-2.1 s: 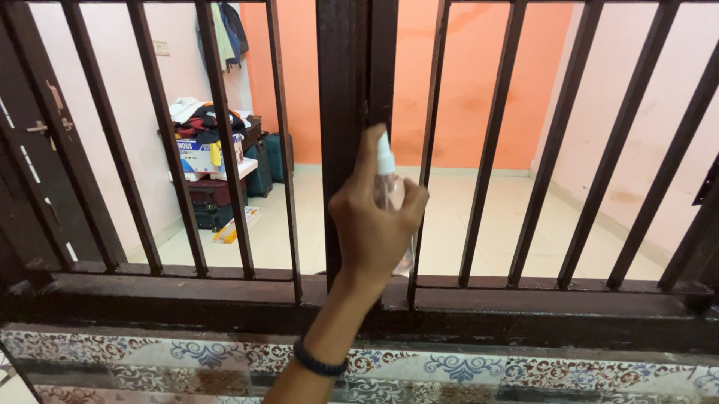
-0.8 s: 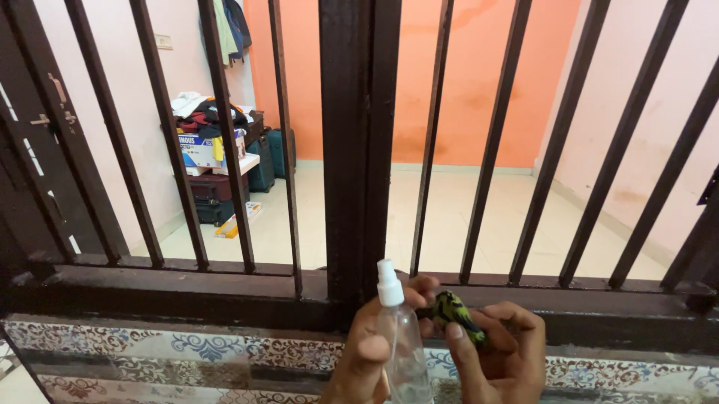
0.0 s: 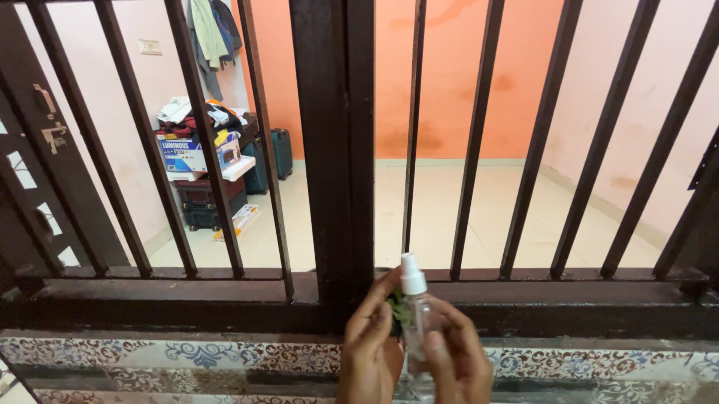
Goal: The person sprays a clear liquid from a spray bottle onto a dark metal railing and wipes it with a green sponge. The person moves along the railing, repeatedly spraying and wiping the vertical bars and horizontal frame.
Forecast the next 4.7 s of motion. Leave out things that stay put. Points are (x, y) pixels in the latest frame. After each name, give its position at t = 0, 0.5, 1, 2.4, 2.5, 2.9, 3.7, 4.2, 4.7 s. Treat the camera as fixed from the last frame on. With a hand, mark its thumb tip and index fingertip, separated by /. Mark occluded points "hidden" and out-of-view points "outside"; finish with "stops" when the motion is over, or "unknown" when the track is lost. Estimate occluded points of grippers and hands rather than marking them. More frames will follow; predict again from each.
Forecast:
clear spray bottle with white nozzle: (420, 329) (475, 247) (452, 249) stops
green and black sponge: (398, 311) (390, 289) (386, 290) (387, 288) (394, 294) (391, 286) (390, 294) (377, 295) (377, 288)
left hand: (384, 303)/(399, 274) (399, 295)/(393, 272) (395, 296)/(368, 265) (401, 285)/(389, 276) (413, 295)/(392, 274) (399, 294)/(384, 268) (402, 288)/(393, 270) (377, 302)/(351, 263) (382, 298)/(372, 295)
right hand: (433, 335)/(437, 305) (448, 248)/(461, 231) (428, 258)/(439, 237) (426, 263)/(437, 244) stops

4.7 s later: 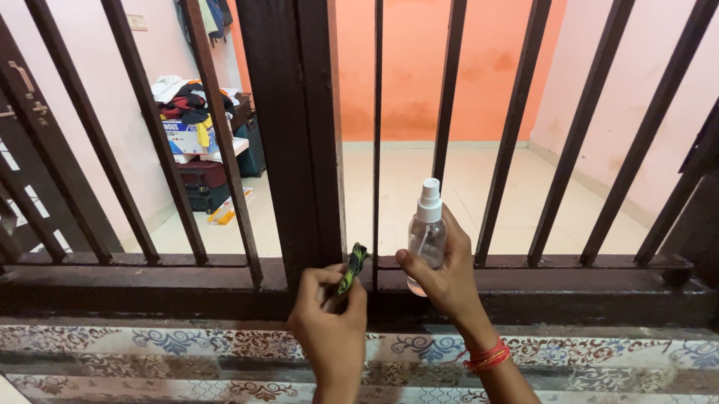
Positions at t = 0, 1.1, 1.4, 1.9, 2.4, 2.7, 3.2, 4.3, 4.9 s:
green and black sponge: (351, 273) (364, 273) (362, 243) (364, 281) (363, 273) (363, 242) (363, 272) (365, 221) (366, 265)
left hand: (355, 283)/(345, 279) (372, 277)/(364, 245) (370, 252)/(365, 221) (369, 286)/(367, 253) (368, 277)/(368, 248) (369, 250)/(370, 226) (367, 280)/(367, 249) (371, 232)/(367, 208) (369, 272)/(371, 242)

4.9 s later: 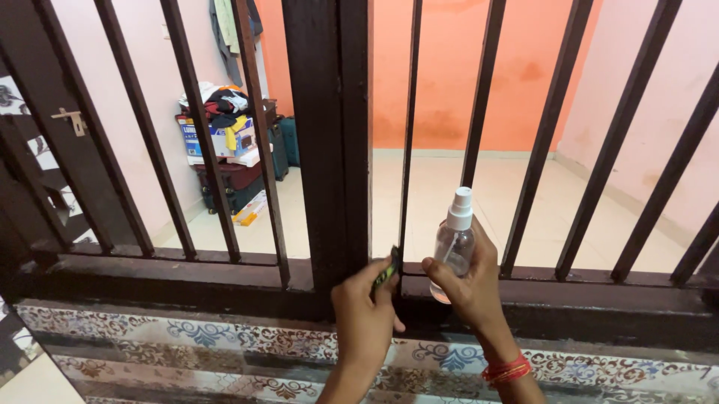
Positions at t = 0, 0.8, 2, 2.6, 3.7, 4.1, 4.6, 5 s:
green and black sponge: (388, 270) (393, 176) (385, 146) (392, 14) (393, 76) (396, 77) (394, 76) (392, 82)
left hand: (391, 278)/(393, 248) (394, 189)/(396, 162) (398, 142)/(398, 142) (405, 31)/(405, 24) (400, 82)/(404, 74) (403, 84)/(410, 81) (404, 79)/(408, 76) (402, 86)/(405, 79)

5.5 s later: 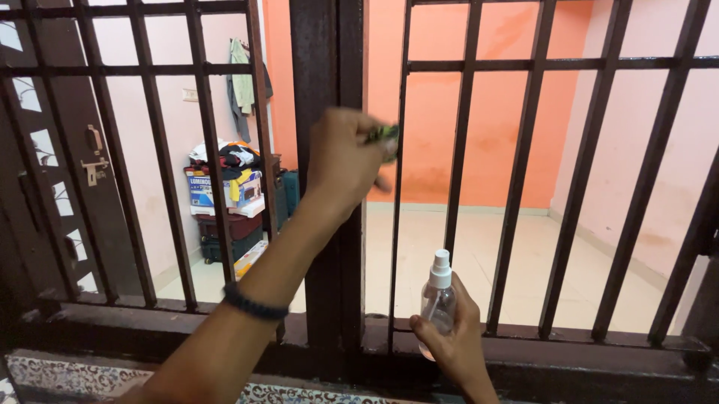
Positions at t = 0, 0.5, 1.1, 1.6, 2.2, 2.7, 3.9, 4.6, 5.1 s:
green and black sponge: (382, 135) (381, 107) (388, 85) (389, 112) (388, 138) (384, 121) (387, 152) (387, 89) (392, 88)
left hand: (392, 138)/(392, 126) (395, 108)/(396, 99) (400, 88)/(401, 75) (400, 118)/(395, 129) (398, 139)/(399, 137) (395, 121)/(391, 119) (393, 158)/(396, 155) (394, 91)/(396, 84) (403, 93)/(402, 86)

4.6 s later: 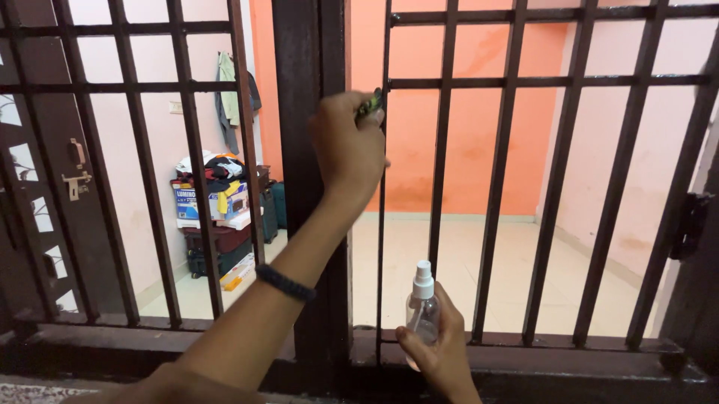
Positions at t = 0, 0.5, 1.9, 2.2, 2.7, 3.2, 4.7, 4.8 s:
green and black sponge: (370, 105) (374, 104) (375, 129) (376, 94) (373, 104) (371, 102) (372, 182) (370, 232)
left hand: (376, 108)/(378, 101) (385, 110)/(384, 103) (385, 132)/(381, 146) (383, 97)/(388, 101) (380, 109)/(383, 104) (377, 112)/(376, 112) (380, 185)/(381, 189) (379, 228)/(382, 229)

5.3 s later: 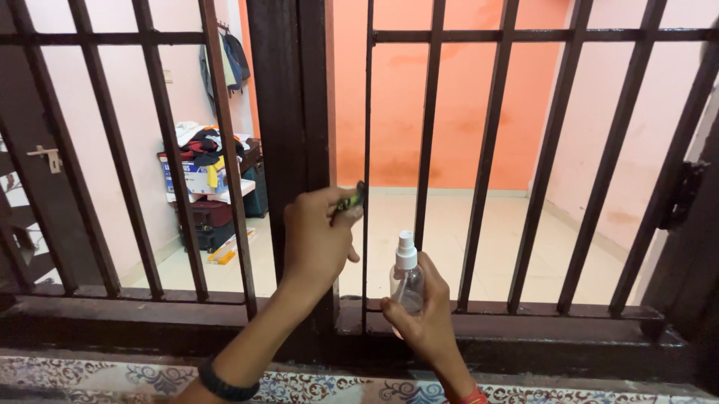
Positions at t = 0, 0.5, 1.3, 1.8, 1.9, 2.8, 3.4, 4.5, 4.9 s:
green and black sponge: (349, 201) (352, 199) (355, 180) (353, 228) (353, 242) (349, 240) (350, 193) (356, 280) (357, 288)
left hand: (360, 197)/(362, 198) (360, 197)/(361, 197) (361, 188)/(363, 176) (352, 236)/(357, 212) (352, 249)/(355, 222) (355, 236)/(354, 214) (352, 201)/(352, 181) (353, 294)/(357, 264) (351, 302)/(357, 273)

